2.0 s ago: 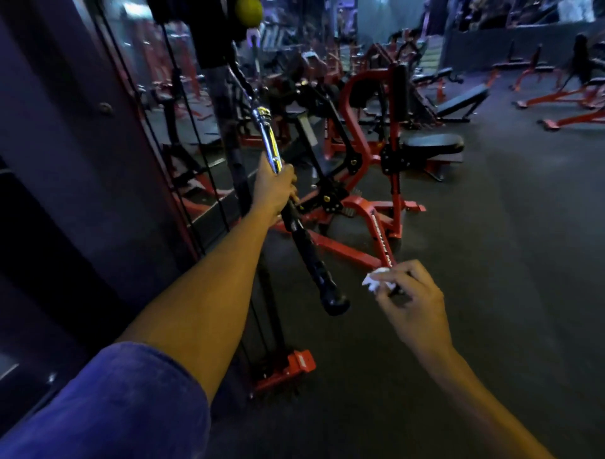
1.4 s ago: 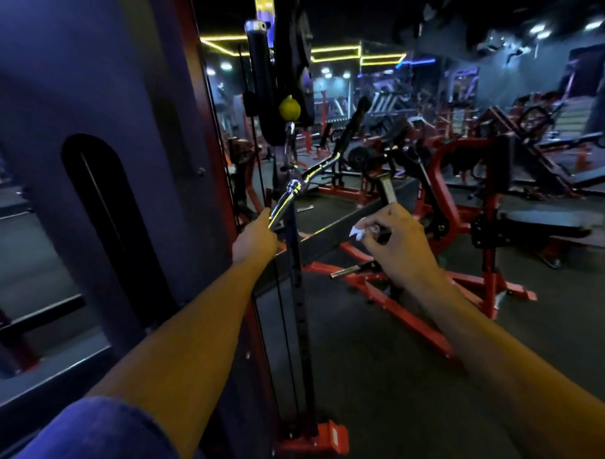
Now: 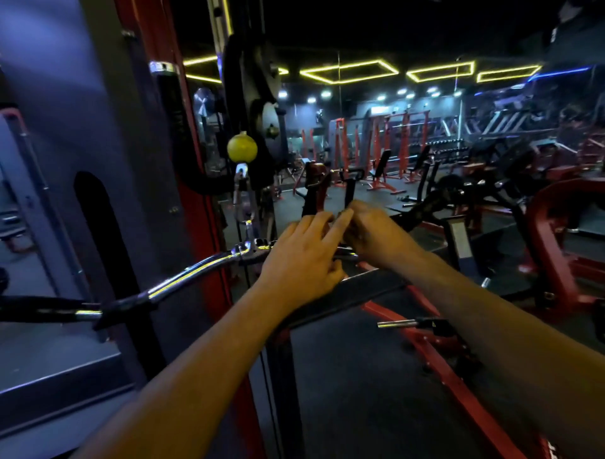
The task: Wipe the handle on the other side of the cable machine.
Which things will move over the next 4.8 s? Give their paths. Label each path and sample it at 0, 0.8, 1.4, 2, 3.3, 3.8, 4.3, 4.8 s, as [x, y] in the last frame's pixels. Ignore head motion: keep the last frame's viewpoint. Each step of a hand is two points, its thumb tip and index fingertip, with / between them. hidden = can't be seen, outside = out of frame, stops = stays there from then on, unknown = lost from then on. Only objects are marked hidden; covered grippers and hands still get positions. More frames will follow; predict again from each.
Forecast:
crumpled white wipe: hidden [355, 262] [378, 254] [379, 252] hidden hidden [439, 278] [446, 311]
chrome cable bar with black grips: [251, 251] [251, 256] [246, 259] [243, 259] [237, 256] [233, 255] [243, 255] [246, 253]
left hand: [340, 261]/[346, 209] [337, 267]/[330, 257] [333, 274]/[326, 268] [329, 272]/[325, 272] [327, 279]/[317, 275] [340, 306]/[327, 299] [354, 295]/[341, 291] [352, 292]/[340, 296]
right hand: [344, 235]/[338, 234] [364, 274]/[362, 268] [391, 268]/[382, 258] [398, 267]/[385, 253] [421, 250]/[423, 259] [417, 273]/[417, 284] [446, 276]/[441, 283] [443, 288]/[447, 316]

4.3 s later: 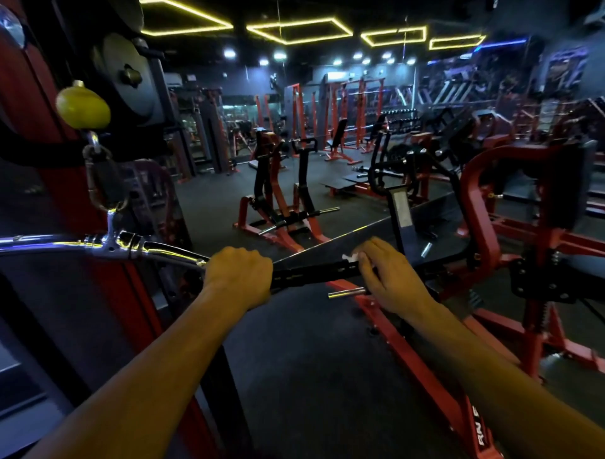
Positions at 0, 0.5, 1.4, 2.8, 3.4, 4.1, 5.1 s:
crumpled white wipe: [352, 257] [360, 293] [370, 305] [376, 274] [421, 254] hidden [397, 257]
chrome cable bar with black grips: [111, 246] [115, 243] [117, 245] [129, 239] [145, 240] [141, 242] [141, 244]
left hand: [263, 282]/[250, 278] [261, 279]/[249, 284] [262, 277]/[250, 284] [254, 273]/[242, 264] [265, 256]/[258, 251] [262, 254]/[253, 249] [258, 257]/[250, 257]
right hand: [358, 256]/[355, 263] [358, 268]/[362, 297] [366, 282]/[375, 275] [390, 247]/[359, 278] [431, 250]/[426, 241] [364, 252]/[349, 234] [387, 245]/[386, 226]

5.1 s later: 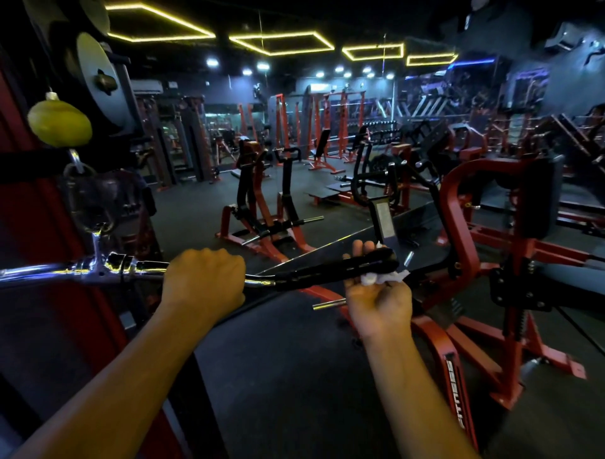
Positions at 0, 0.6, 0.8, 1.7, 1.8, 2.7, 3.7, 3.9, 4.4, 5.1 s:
crumpled white wipe: [382, 276] hidden hidden [293, 314] [289, 319] [259, 296] [369, 286] [370, 271] [387, 247] [438, 217]
chrome cable bar with black grips: [99, 269] hidden hidden [67, 272] [60, 271] [61, 275] [59, 272] [71, 263] [131, 252] [228, 219]

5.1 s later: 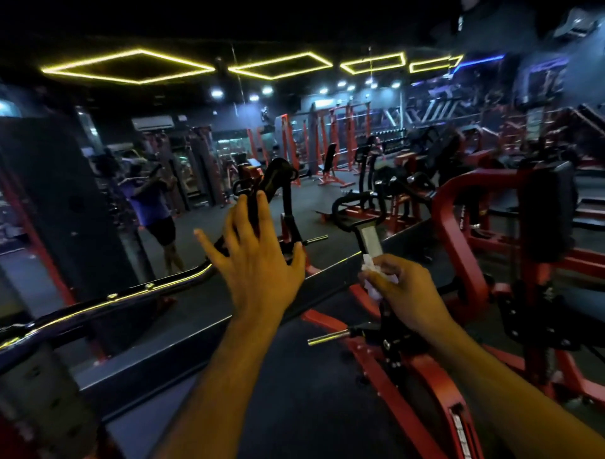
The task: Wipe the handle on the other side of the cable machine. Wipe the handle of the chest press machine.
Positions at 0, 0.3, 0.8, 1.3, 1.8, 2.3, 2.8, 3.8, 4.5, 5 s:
crumpled white wipe: [373, 275] [365, 219] [379, 216] [392, 199] [385, 193] [376, 192] [376, 184] [376, 182] [379, 189] [380, 188]
left hand: [302, 243]/[259, 195] [338, 229]/[320, 190] [354, 229]/[344, 207] [362, 208]/[357, 195] [357, 199]/[353, 187] [357, 202]/[353, 200] [356, 202]/[355, 200] stops
right hand: [365, 269]/[366, 273] [358, 221]/[356, 214] [376, 215]/[374, 214] [393, 198]/[390, 197] [382, 194]/[383, 193] [376, 194]/[375, 191] [376, 185]/[374, 185] [381, 181]/[378, 182] [377, 190]/[378, 191] [378, 189]/[379, 188]

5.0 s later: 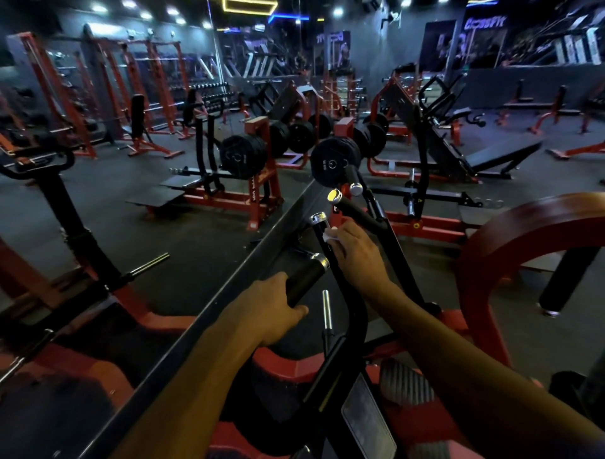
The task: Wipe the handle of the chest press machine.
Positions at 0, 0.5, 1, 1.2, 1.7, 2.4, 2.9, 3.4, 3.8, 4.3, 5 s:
crumpled white wipe: [330, 235] [335, 242] [347, 265] [339, 258] [344, 270] [333, 232] [347, 283] [321, 238] [350, 263] [319, 247] [315, 217]
right hand: [329, 240]/[326, 233] [334, 243]/[330, 231] [341, 259]/[335, 257] [337, 257]/[330, 255] [339, 266]/[334, 263] [331, 230]/[326, 227] [343, 282]/[337, 280] [329, 225]/[327, 226] [336, 252]/[325, 257] [327, 237]/[316, 242] [316, 253]/[318, 255]

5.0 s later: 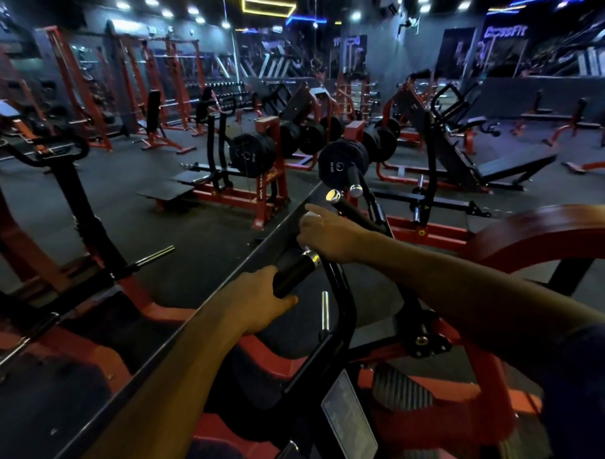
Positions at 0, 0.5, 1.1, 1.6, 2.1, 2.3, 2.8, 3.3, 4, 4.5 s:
crumpled white wipe: [311, 215] [306, 224] [329, 216] [334, 244] [341, 272] [346, 284] [343, 274] [340, 331] [343, 313] [349, 313]
right hand: [310, 251]/[311, 252] [319, 255]/[314, 255] [326, 215]/[325, 209] [319, 231]/[308, 236] [330, 265]/[322, 270] [347, 285]/[335, 287] [347, 279]/[341, 269] [339, 332]/[337, 328] [348, 315]/[341, 311] [355, 320]/[348, 310]

